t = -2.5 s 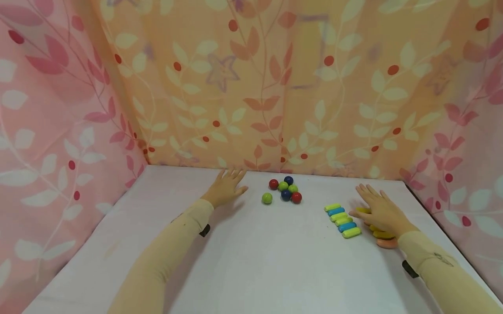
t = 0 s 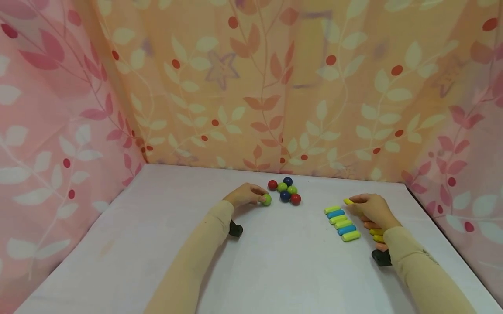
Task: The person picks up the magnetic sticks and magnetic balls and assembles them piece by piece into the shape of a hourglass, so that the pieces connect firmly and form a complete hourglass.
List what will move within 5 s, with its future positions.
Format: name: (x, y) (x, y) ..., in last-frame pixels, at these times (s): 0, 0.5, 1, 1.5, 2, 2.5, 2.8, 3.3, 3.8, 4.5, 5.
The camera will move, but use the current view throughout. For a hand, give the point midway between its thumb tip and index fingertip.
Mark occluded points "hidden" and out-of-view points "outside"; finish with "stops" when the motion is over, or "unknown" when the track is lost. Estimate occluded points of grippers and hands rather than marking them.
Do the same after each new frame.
green magnetic ball: (266, 200) (267, 200) (267, 200) (268, 207) (268, 207) (264, 210) (265, 214) (265, 226) (265, 228) stops
yellow curved magnetic stick: (352, 204) (321, 207) (294, 212) (287, 214) (283, 214) (279, 208) (279, 211) (276, 214) (275, 213) (270, 213) (270, 212)
left hand: (267, 198) (268, 199) (268, 200) (268, 205) (268, 206) (262, 209) (263, 211) (266, 217) stops
right hand: (350, 203) (318, 202) (294, 207) (285, 208) (281, 209) (284, 212) (285, 213) (285, 211) (284, 209) (297, 194) (298, 194)

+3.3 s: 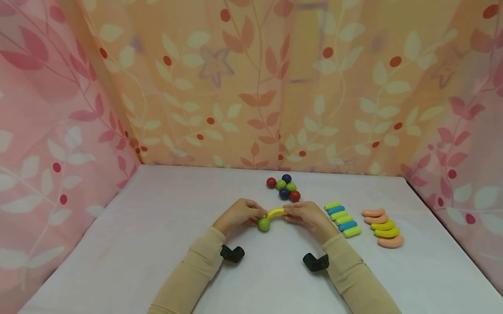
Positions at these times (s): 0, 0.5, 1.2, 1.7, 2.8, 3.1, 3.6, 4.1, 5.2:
green magnetic ball: (264, 225) (265, 227) (264, 230) (263, 230) (265, 229) (265, 228) (265, 230) (265, 236) (264, 235)
yellow curved magnetic stick: (275, 213) (275, 212) (269, 212) (269, 211) (268, 210) (268, 209) (268, 212) (264, 219) (263, 219)
red magnetic ball: (295, 196) (295, 196) (295, 196) (294, 197) (290, 199) (285, 203) (283, 205) (278, 208) (277, 208)
right hand: (284, 210) (283, 207) (296, 192) (297, 192) (290, 197) (285, 201) (283, 203) (280, 205) (341, 197)

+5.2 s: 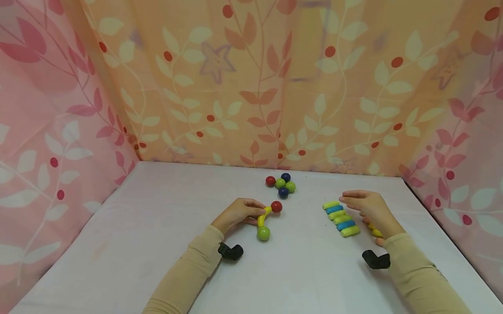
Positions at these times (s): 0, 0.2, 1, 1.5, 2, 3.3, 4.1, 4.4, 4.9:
green magnetic ball: (263, 234) (263, 234) (264, 234) (264, 234) (263, 234) (263, 234) (262, 233) (267, 237) (273, 243)
yellow curved magnetic stick: (263, 217) (263, 217) (263, 218) (262, 218) (262, 218) (262, 217) (261, 217) (261, 223) (261, 231)
red magnetic ball: (277, 207) (276, 207) (277, 208) (277, 208) (276, 208) (277, 207) (275, 208) (271, 210) (266, 214)
peach curved magnetic stick: (372, 213) (372, 213) (372, 212) (370, 210) (362, 197) (304, 209) (290, 210) (288, 208) (280, 207)
right hand: (341, 196) (353, 197) (372, 208) (370, 209) (359, 193) (302, 205) (291, 211) (289, 209) (282, 207)

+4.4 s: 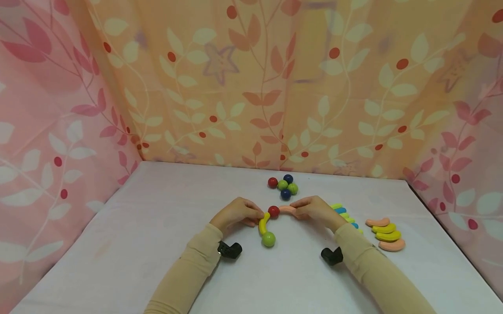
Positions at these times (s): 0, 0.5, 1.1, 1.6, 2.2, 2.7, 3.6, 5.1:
green magnetic ball: (269, 239) (275, 245) (281, 250) (280, 248) (280, 247) (282, 244) stops
yellow curved magnetic stick: (263, 224) (263, 232) (265, 242) (262, 241) (262, 241) (264, 239) stops
red magnetic ball: (273, 212) (268, 216) (262, 223) stops
peach curved magnetic stick: (290, 210) (282, 209) (273, 210) (267, 209) stops
dark blue magnetic ball: (285, 194) (285, 194) (285, 194) (285, 194) (286, 195) (284, 200) (282, 207) (281, 207)
right hand: (291, 211) (285, 209) (278, 208) (291, 196) (288, 194) (284, 198) (285, 205) (376, 216)

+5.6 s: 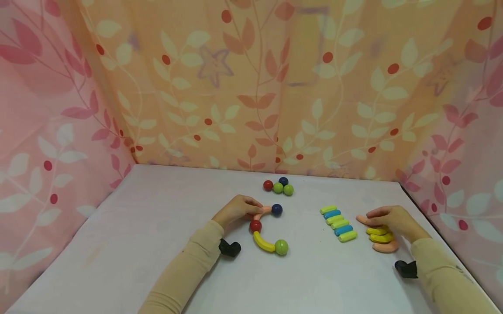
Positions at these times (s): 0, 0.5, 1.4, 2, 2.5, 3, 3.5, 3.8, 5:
green magnetic ball: (281, 247) (282, 248) (283, 250) (285, 251) (284, 250) (293, 238) (290, 226) (285, 224) (276, 214)
yellow curved magnetic stick: (263, 243) (262, 245) (263, 249) (265, 251) (264, 251) (279, 252) (289, 245) (288, 242) (289, 225)
red magnetic ball: (255, 227) (255, 227) (254, 232) (254, 234) (252, 235) (261, 246) (272, 250) (274, 251) (285, 241)
peach curved magnetic stick: (263, 211) (262, 212) (258, 216) (257, 217) (255, 219) (251, 232) (256, 243) (257, 243) (262, 216)
dark blue magnetic ball: (277, 210) (276, 210) (272, 212) (270, 212) (269, 213) (259, 218) (253, 224) (254, 224) (254, 231)
peach curved magnetic stick: (368, 221) (361, 214) (301, 215) (288, 216) (285, 217) (275, 213) (266, 214) (269, 216) (268, 245)
right hand: (367, 219) (356, 212) (298, 212) (286, 212) (285, 237) (292, 239) (290, 226) (285, 224) (302, 203)

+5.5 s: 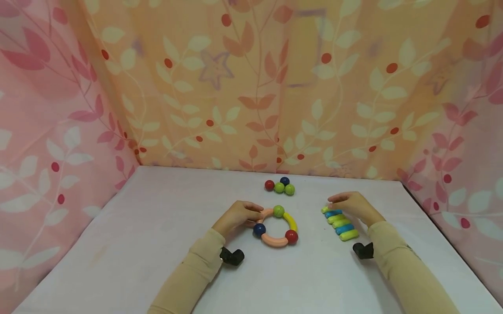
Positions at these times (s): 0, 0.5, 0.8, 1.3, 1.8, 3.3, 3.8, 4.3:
lime green straight magnetic stick: (329, 208) (326, 206) (324, 206) (299, 199) (282, 202) stops
right hand: (329, 204) (324, 207) (323, 207) (297, 198) (281, 202) (337, 208) (334, 210) (332, 212)

